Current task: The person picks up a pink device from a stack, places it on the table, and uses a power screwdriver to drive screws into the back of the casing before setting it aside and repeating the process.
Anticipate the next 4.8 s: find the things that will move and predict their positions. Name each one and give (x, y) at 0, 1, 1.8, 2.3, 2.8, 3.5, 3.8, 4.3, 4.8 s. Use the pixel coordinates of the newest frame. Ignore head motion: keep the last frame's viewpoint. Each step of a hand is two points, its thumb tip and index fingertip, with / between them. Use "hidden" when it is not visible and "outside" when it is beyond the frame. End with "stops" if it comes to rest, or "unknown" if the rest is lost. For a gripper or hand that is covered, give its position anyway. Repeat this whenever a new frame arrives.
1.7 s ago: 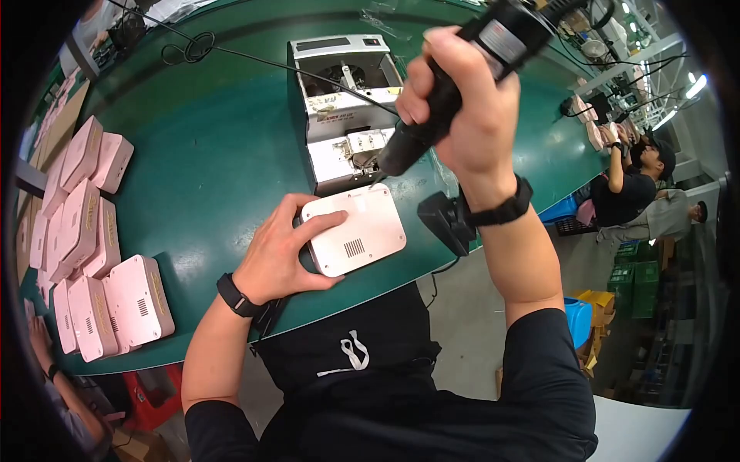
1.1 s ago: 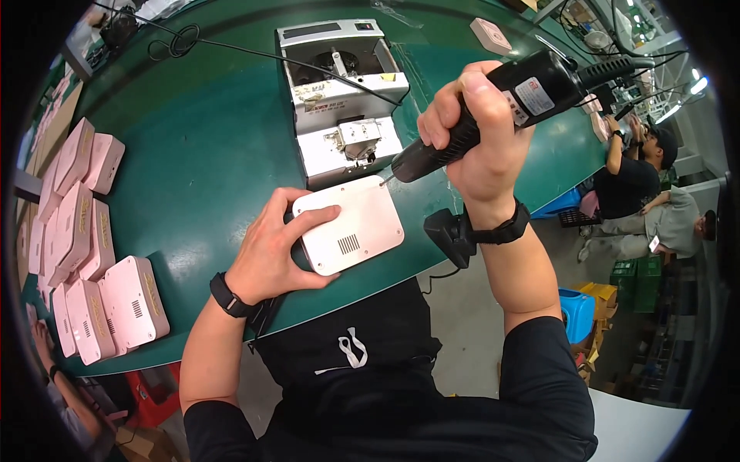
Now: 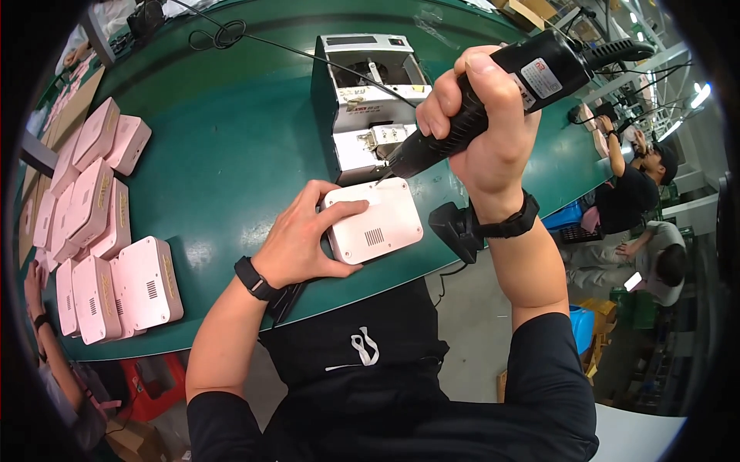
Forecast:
black power screwdriver: (488, 104) (442, 116) (437, 101) (445, 101) (522, 154) (517, 70) (475, 75) (468, 98) (422, 124)
pink plastic device: (372, 221) (381, 218) (379, 209) (386, 210) (387, 216) (393, 218) (390, 221) (388, 212) (396, 209)
left hand: (353, 263)/(365, 207) (365, 257)/(367, 205) (365, 255)/(369, 195) (372, 254)/(375, 196) (368, 265)/(383, 197) (368, 262)/(384, 204) (367, 265)/(385, 209) (365, 253)/(392, 202) (380, 255)/(393, 209)
right hand: (475, 59)/(459, 68) (451, 79)/(437, 75) (442, 66)/(426, 60) (450, 64)/(435, 61) (541, 127)/(528, 123) (518, 25)/(494, 33) (454, 35)/(447, 56) (444, 70)/(422, 72) (419, 89)/(407, 91)

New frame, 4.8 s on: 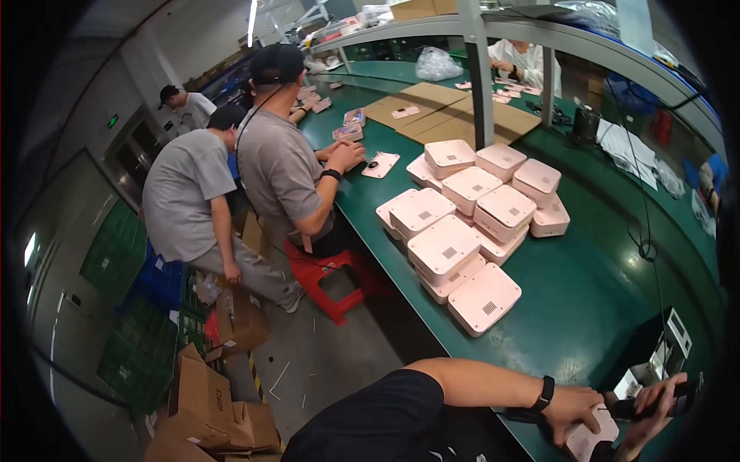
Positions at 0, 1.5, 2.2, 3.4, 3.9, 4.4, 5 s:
black power screwdriver: (657, 402) hidden hidden hidden hidden (647, 446) hidden
pink plastic device: (592, 433) (596, 415) stops
left hand: (555, 445)/(591, 432) (554, 421)/(595, 408) (554, 416)/(595, 404) (551, 426)/(594, 411) stops

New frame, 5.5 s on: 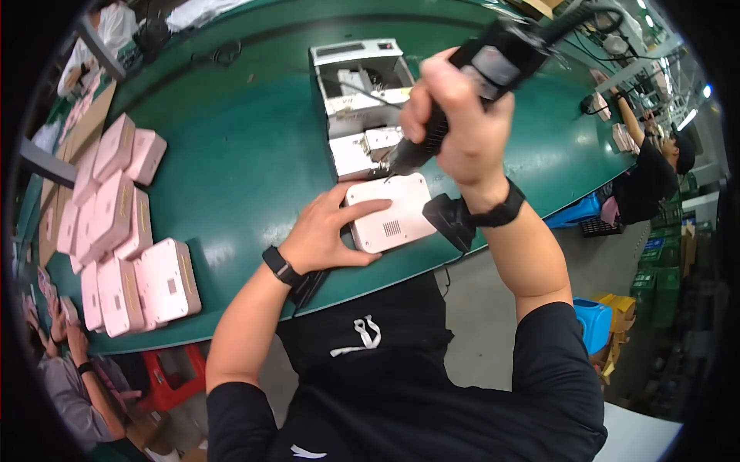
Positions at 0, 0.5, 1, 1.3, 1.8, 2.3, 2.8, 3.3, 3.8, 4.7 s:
black power screwdriver: (468, 92) (469, 225) (408, 254) (403, 272) (543, 187) (538, 203) (535, 184) (541, 191) (521, 159) (530, 193)
pink plastic device: (390, 213) (389, 212) (388, 210) (388, 218) (316, 251) (225, 65) stops
left hand: (371, 249)/(390, 202) (376, 249)/(392, 200) (379, 248)/(392, 200) (379, 251)/(392, 207) (307, 291)/(301, 236) (218, 134)/(221, 125) (202, 392)/(57, 279) unknown
right hand: (437, 67)/(433, 66) (474, 224)/(446, 185) (408, 281)/(421, 217) (393, 303)/(404, 242) (548, 160)/(541, 158) (543, 182)/(537, 181) (544, 155)/(534, 164) (555, 163)/(544, 177) (516, 131)/(513, 148) (524, 171)/(525, 171)

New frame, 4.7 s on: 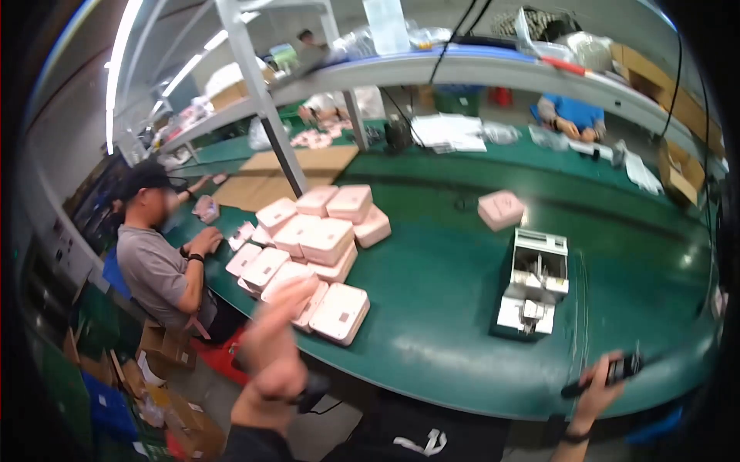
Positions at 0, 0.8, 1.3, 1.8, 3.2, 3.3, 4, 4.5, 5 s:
black power screwdriver: (604, 375) (601, 363) (598, 353) (568, 278) (575, 263) (579, 268) (576, 301) (572, 318) (572, 309)
pink plastic device: (340, 313) (472, 383) (482, 372) (483, 364) stops
left hand: (313, 354)/(281, 298) (458, 410)/(478, 394) (455, 395)/(488, 366) (456, 381)/(482, 354) (456, 388)/(482, 356) stops
right hand: (605, 357)/(607, 357) (609, 396)/(612, 378) (619, 340)/(608, 335) (575, 250)/(561, 256) (621, 258)/(599, 239) (619, 256)/(597, 241) (592, 274)/(574, 276) (583, 300)/(572, 302) (580, 286)/(569, 286)

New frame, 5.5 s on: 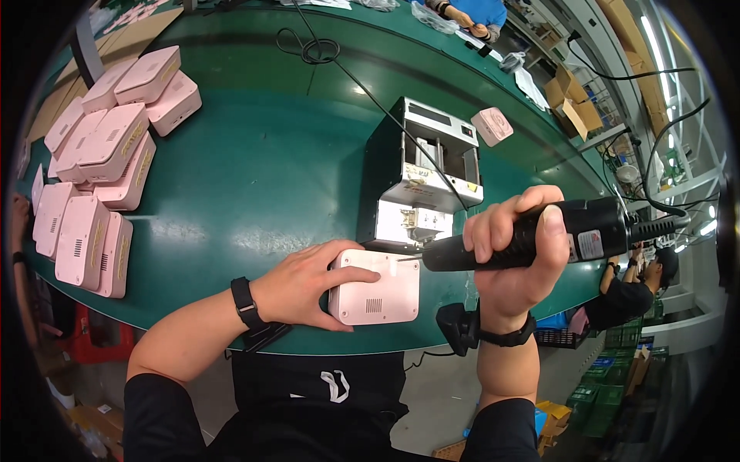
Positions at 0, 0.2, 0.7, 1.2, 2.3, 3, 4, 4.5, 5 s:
black power screwdriver: (526, 239) (513, 235) (501, 225) (537, 217) (509, 240) (549, 266) (547, 295) (536, 263) (480, 338)
pink plastic device: (376, 288) (373, 286) (387, 285) (422, 299) (415, 292) (410, 293) (411, 292) (397, 292) (390, 293)
left hand: (349, 325)/(375, 279) (349, 325)/(375, 279) (350, 326)/(377, 278) (379, 325)/(408, 281) (378, 324)/(414, 284) (368, 322)/(399, 281) stops
right hand: (555, 208)/(523, 200) (535, 208)/(506, 200) (505, 194)/(484, 194) (550, 185)/(531, 184) (509, 218)/(488, 212) (576, 238)/(549, 232) (567, 275)/(545, 264) (576, 233)/(544, 224) (511, 358)/(485, 312)

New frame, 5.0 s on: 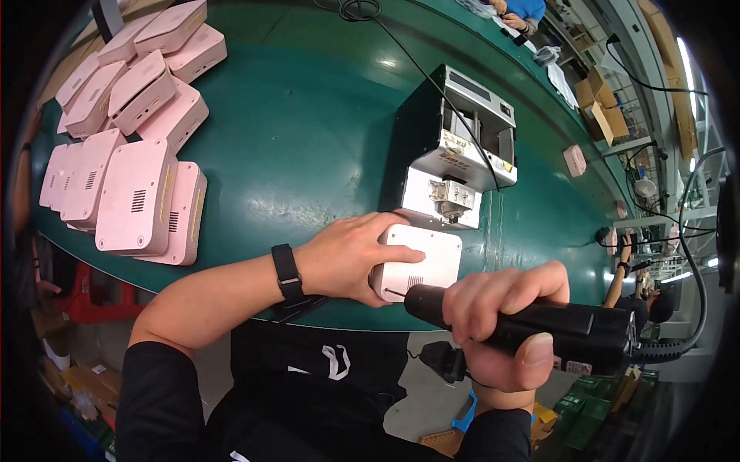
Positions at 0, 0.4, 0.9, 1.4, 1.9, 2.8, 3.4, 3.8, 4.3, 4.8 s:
black power screwdriver: (520, 323) (514, 323) (571, 215) (549, 317) (544, 321) (558, 296) (546, 286) (543, 294) (546, 287) (561, 285)
pink plastic device: (417, 264) (423, 259) (425, 267) (432, 264) (468, 280) (481, 350) (396, 132) outside stops
pink plastic device: (135, 196) (135, 196) (135, 196) (135, 196) (135, 196) (135, 196) (135, 196) (135, 196) (101, 197) (404, 301)
left hand: (385, 295)/(421, 255) (385, 293)/(422, 255) (385, 295)/(419, 255) (387, 292)/(422, 254) (388, 295)/(422, 253) (292, 298)/(306, 254) (278, 140)/(303, 164) (355, 127)/(339, 103) (169, 237)/(118, 210) (355, 333)/(385, 291)
right hand: (556, 348)/(524, 295) (503, 351)/(507, 293) (608, 191)/(579, 181) (588, 322)/(561, 287) (574, 317)/(547, 292) (581, 276)/(565, 276) (567, 265)/(552, 268) (564, 274)/(554, 277) (568, 265)/(559, 271) (581, 259)/(574, 257)

